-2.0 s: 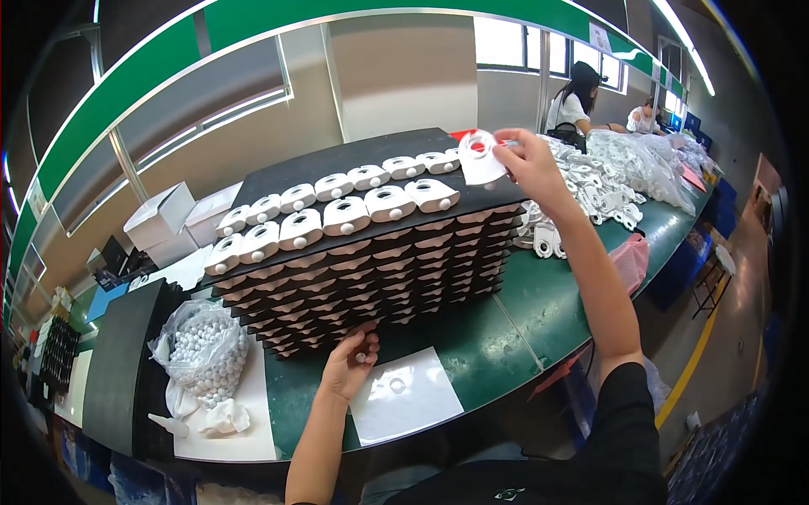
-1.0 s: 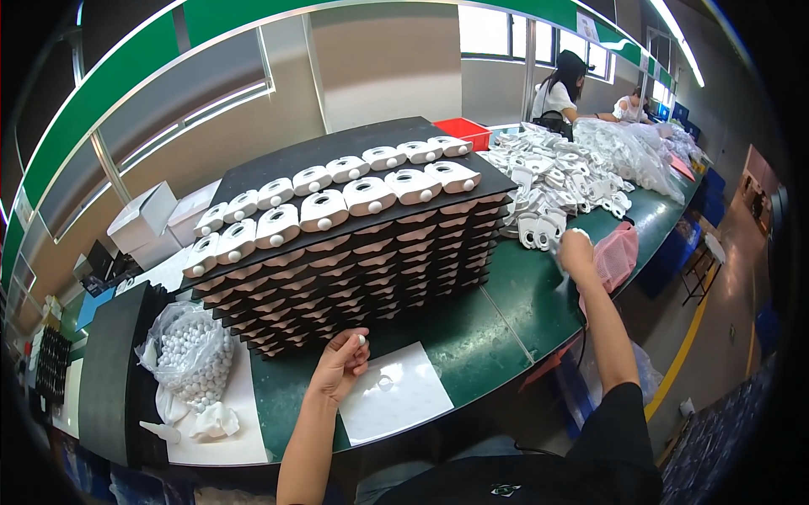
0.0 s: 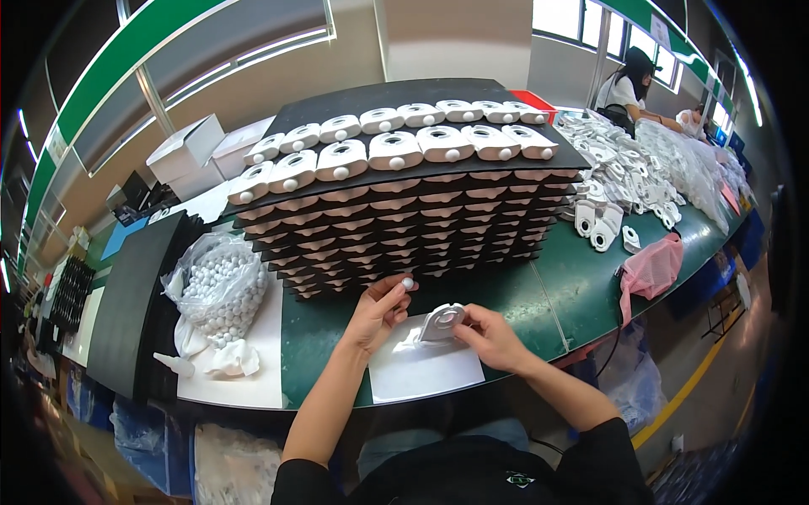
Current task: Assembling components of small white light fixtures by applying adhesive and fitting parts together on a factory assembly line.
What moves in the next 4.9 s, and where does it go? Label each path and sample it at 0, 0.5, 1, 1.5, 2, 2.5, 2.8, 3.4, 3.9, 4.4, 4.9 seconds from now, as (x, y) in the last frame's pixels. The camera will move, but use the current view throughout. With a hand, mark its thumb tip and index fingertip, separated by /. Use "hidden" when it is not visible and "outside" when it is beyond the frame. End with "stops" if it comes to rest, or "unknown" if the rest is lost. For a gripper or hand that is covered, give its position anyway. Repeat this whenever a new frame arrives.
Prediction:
white fixture housing: (530, 141) (530, 141) (530, 141) (530, 141) (530, 141) (530, 141) (530, 141) (530, 141) (530, 141) (530, 141) (521, 127)
white fixture housing: (441, 323) (431, 329) (444, 323) (474, 323) (473, 302) (468, 295) (459, 298) (529, 225) (555, 141) (554, 126) (547, 108)
white fixture housing: (250, 183) (250, 183) (250, 183) (250, 183) (250, 183) (250, 183) (250, 183) (250, 183) (250, 183) (250, 183) (263, 163)
small white round cap: (407, 283) (407, 282) (408, 283) (428, 302) (429, 301) (431, 305) (434, 315) hidden hidden hidden hidden
left hand: (404, 288)/(410, 279) (402, 286)/(409, 275) (404, 287)/(412, 278) (425, 309)/(429, 296) (428, 308)/(433, 293) (433, 313)/(433, 299) (437, 326)/(434, 307) (424, 319)/(426, 299) (404, 295)/(414, 295) (314, 208)/(297, 170) (341, 196)/(324, 132)
right hand: (458, 330)/(454, 324) (446, 335)/(445, 328) (453, 325)/(449, 320) (473, 326)/(477, 317) (474, 306)/(472, 296) (467, 301)/(464, 294) (461, 306)/(456, 298) (534, 234)/(536, 207) (559, 137)/(555, 138) (535, 137)/(530, 88) (500, 170)/(487, 116)

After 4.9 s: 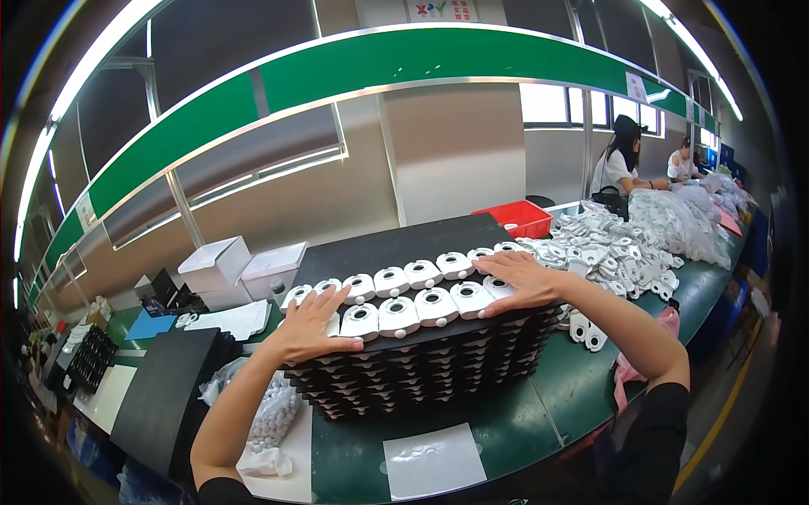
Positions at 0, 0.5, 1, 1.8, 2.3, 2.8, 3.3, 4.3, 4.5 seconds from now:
white fixture housing: (501, 289) (481, 260) (482, 229) (482, 229) (473, 240) stops
white fixture housing: (519, 262) (509, 249) (500, 238) stops
white fixture housing: (296, 312) (302, 296) (308, 281) (305, 274) stops
white fixture housing: (329, 324) (336, 290) (332, 272) stops
white fixture housing: (360, 322) (361, 288) (359, 264) stops
white fixture housing: (398, 316) (394, 288) (390, 267) (390, 267) (393, 260) stops
white fixture housing: (436, 307) (427, 279) (417, 253) stops
white fixture housing: (471, 299) (457, 271) (446, 248) stops
white fixture housing: (297, 298) (305, 272) (309, 264) (314, 253) stops
white fixture housing: (327, 290) (334, 264) hidden hidden (337, 247) stops
white fixture housing: (358, 288) (361, 262) (362, 244) (387, 239) (361, 243) stops
white fixture housing: (391, 282) (389, 259) (386, 238) stops
white fixture housing: (422, 274) (416, 253) (412, 233) stops
white fixture housing: (454, 265) (445, 247) (437, 229) stops
white fixture housing: (482, 258) (472, 239) (469, 228) (484, 224) (462, 225) stops
white fixture housing: (511, 250) (499, 234) hidden hidden (485, 221) stops
left hand: (362, 348)/(344, 288) (362, 308)/(351, 265) (366, 252)/(359, 234) (383, 246)/(384, 234) (393, 268)/(395, 258) (305, 263)/(296, 252) (286, 284)/(278, 270) (244, 402)/(240, 391) (252, 392)/(236, 382)
right hand: (490, 316)/(480, 261) (471, 283)/(468, 243) (466, 226)/(469, 212) (484, 226)/(482, 220) (475, 253)/(480, 244) (518, 236)/(517, 225) (583, 283)/(587, 267) (559, 338)/(566, 324) (556, 301)/(564, 276)

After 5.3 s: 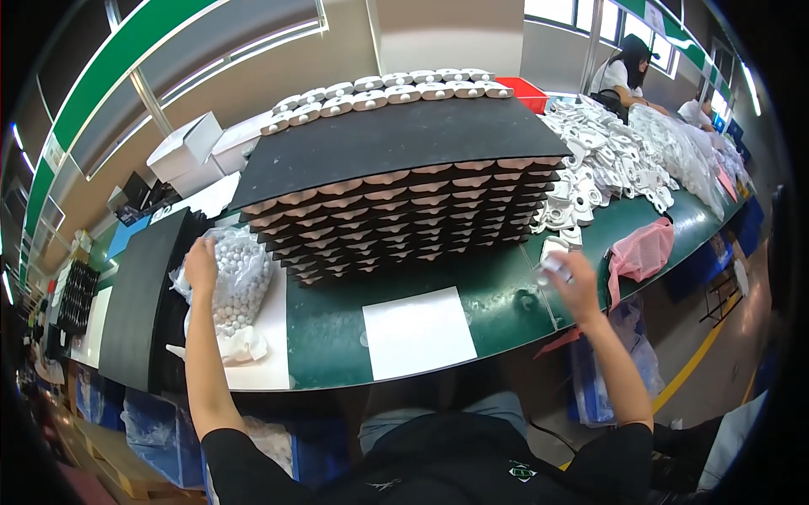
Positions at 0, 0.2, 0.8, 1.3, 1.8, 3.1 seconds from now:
white fixture housing: (551, 269) (519, 295) (522, 296) (432, 304) (429, 313) (450, 272)
handful of small white caps: (206, 246) (197, 261) (378, 298) (391, 275) (378, 290) (400, 287)
left hand: (212, 239)/(206, 248) (179, 243)/(193, 250) (385, 268)/(397, 274) (398, 269)/(403, 264) (387, 267)/(389, 262) (425, 296)/(421, 283)
right hand: (554, 273)/(556, 255) (523, 306)/(523, 293) (523, 309)/(537, 281) (448, 308)/(444, 304) (441, 315)/(440, 311) (456, 278)/(446, 273)

